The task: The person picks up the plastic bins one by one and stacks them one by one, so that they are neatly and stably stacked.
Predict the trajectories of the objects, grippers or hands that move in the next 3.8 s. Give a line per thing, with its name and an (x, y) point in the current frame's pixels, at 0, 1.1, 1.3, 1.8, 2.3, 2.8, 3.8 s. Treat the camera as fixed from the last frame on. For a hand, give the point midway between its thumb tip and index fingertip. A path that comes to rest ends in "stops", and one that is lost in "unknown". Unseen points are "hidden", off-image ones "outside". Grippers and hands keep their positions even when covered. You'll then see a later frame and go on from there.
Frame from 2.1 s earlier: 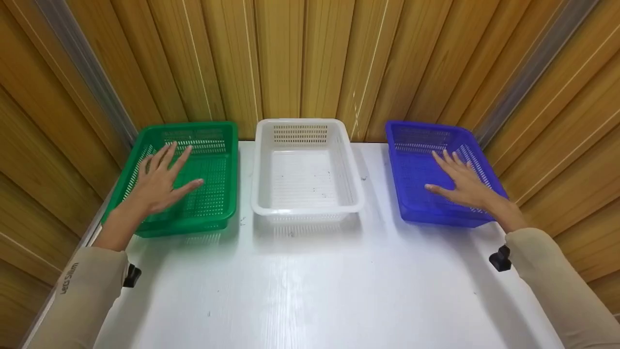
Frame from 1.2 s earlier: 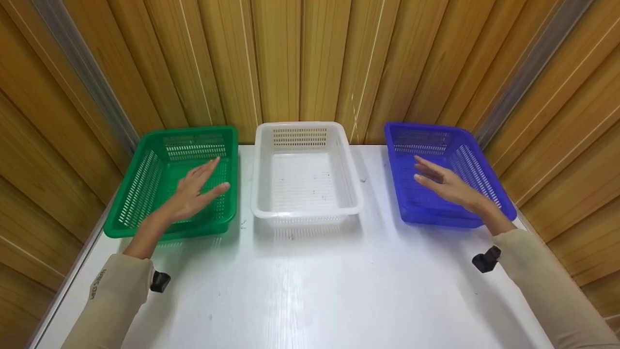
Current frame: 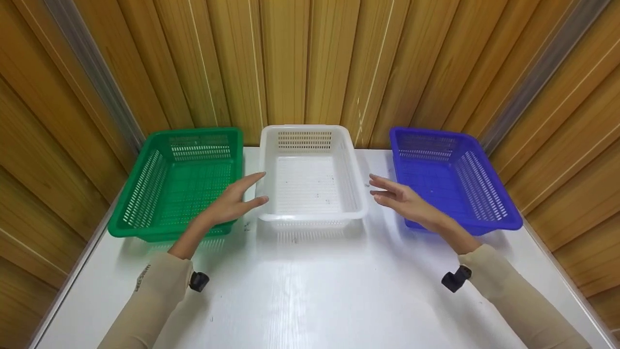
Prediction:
white plastic basket: (310, 175) (310, 175) (310, 175) (309, 175) (311, 175) (315, 170) (307, 156)
left hand: (271, 188) (279, 187) (279, 188) (270, 192) (271, 199) (271, 192) (258, 174)
right hand: (378, 190) (367, 195) (369, 196) (363, 200) (366, 197) (372, 194) (368, 180)

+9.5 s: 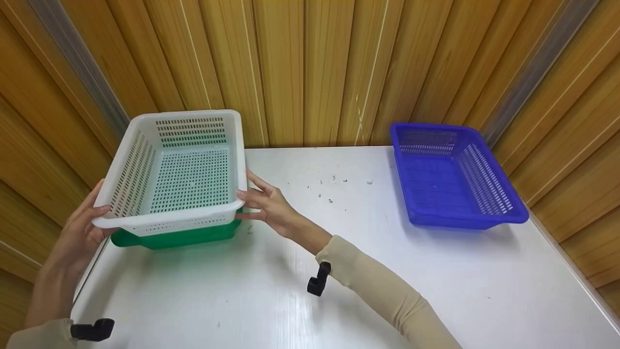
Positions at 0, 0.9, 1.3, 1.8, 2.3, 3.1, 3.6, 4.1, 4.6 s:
left hand: (111, 195) (109, 194) (108, 191) (112, 190) (118, 200) (120, 205) (121, 208) (127, 208) (129, 212)
right hand: (247, 184) (244, 182) (246, 179) (246, 181) (248, 187) (248, 190) (243, 192) (239, 194) (244, 196)

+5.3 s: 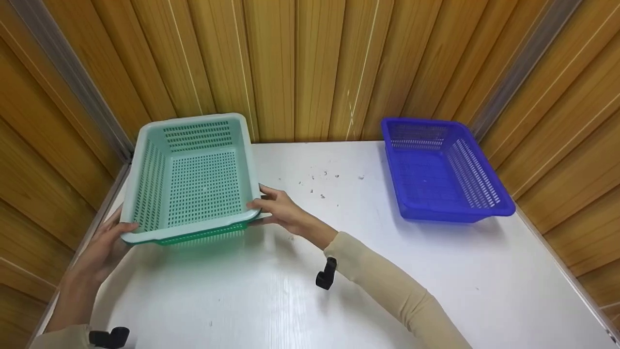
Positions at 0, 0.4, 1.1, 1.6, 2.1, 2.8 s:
white plastic basket: (195, 178) (203, 177) (202, 177) (202, 177) (212, 176) (230, 177)
green plastic basket: (197, 236) (207, 233) (205, 235) (206, 236) (216, 236) (235, 237)
left hand: (142, 212) (152, 209) (152, 210) (154, 211) (164, 210) (185, 209)
right hand: (254, 199) (264, 197) (264, 199) (264, 199) (273, 201) (290, 203)

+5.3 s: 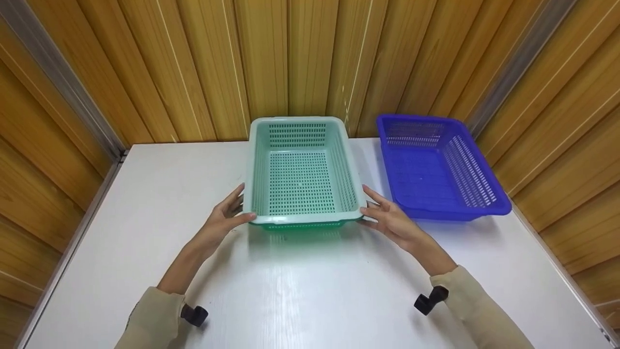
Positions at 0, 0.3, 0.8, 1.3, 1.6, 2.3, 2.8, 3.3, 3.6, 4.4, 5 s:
blue plastic basket: (438, 167) (438, 167) (438, 167) (438, 167) (438, 167) (438, 167) (440, 167) (438, 167) (440, 170) (444, 175) (456, 162)
left hand: (254, 201) (254, 200) (241, 181) (285, 180) (334, 183) (409, 199) (413, 204) (409, 192) (408, 190) (405, 195) (412, 182)
right hand: (367, 202) (368, 200) (389, 192) (451, 176) (477, 177) (526, 192) (509, 202) (502, 197) (501, 201) (504, 206) unknown

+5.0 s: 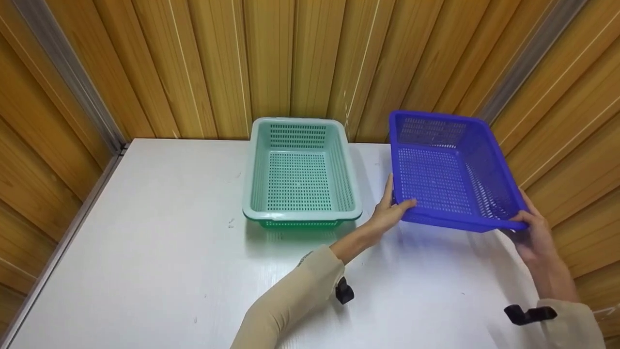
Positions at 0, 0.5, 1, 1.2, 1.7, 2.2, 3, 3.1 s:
blue plastic basket: (451, 171) (460, 159) (452, 154) (448, 152) (432, 149) (435, 148) (426, 142) hidden
left hand: (408, 188) (411, 179) (401, 169) (396, 168) (382, 165) (382, 164) (369, 157) unknown

